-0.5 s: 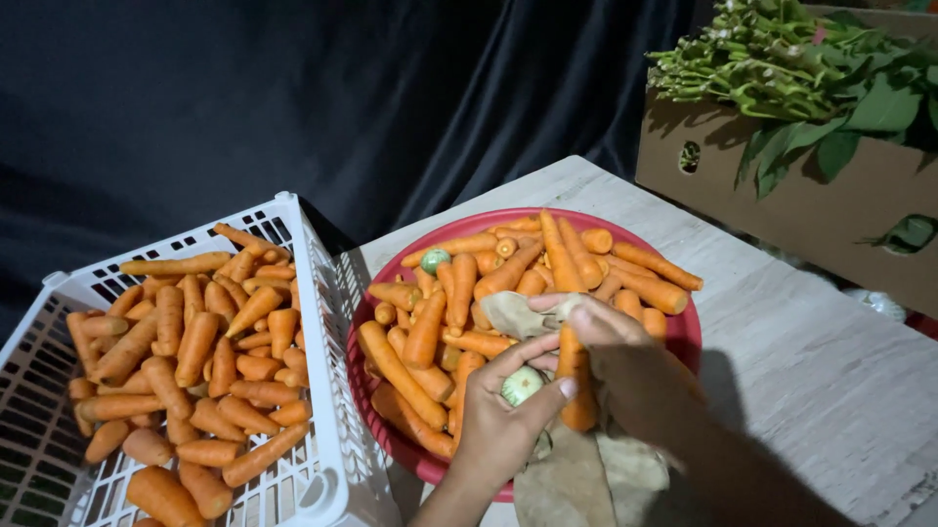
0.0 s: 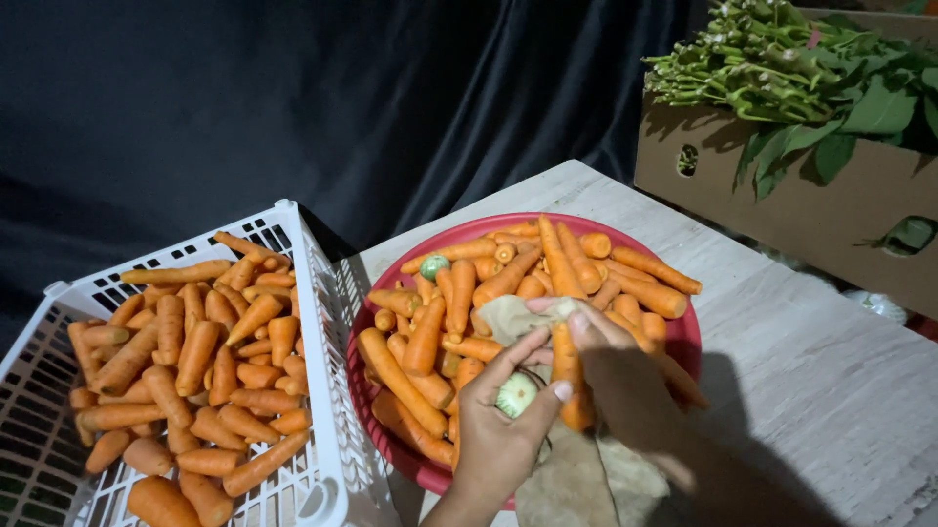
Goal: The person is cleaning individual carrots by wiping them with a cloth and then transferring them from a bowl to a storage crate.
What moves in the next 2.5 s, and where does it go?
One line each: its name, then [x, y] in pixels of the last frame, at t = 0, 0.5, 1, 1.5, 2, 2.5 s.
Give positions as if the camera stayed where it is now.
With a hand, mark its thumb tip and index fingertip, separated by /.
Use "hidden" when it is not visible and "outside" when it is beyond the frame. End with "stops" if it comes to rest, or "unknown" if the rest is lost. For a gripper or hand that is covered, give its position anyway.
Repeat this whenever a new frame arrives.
orange carrot: [570, 376] [507, 336] [556, 353] [572, 327] [552, 361] [576, 333]
beige wiping cloth: [575, 461] [562, 455] [595, 446] [596, 414] [586, 435] [598, 420]
small round green eggplant: [516, 394] [463, 368] [487, 381] [522, 396] [528, 402] [515, 399]
left hand: [568, 386]/[552, 333] [504, 350]/[482, 322] [534, 360]/[518, 360] [555, 368]/[555, 403] [552, 375]/[555, 388] [546, 369]/[550, 408]
right hand: [575, 317]/[527, 315] [522, 380]/[525, 306] [596, 309]/[578, 323] [637, 280]/[610, 283] [560, 342]/[560, 274] [621, 331]/[602, 292]

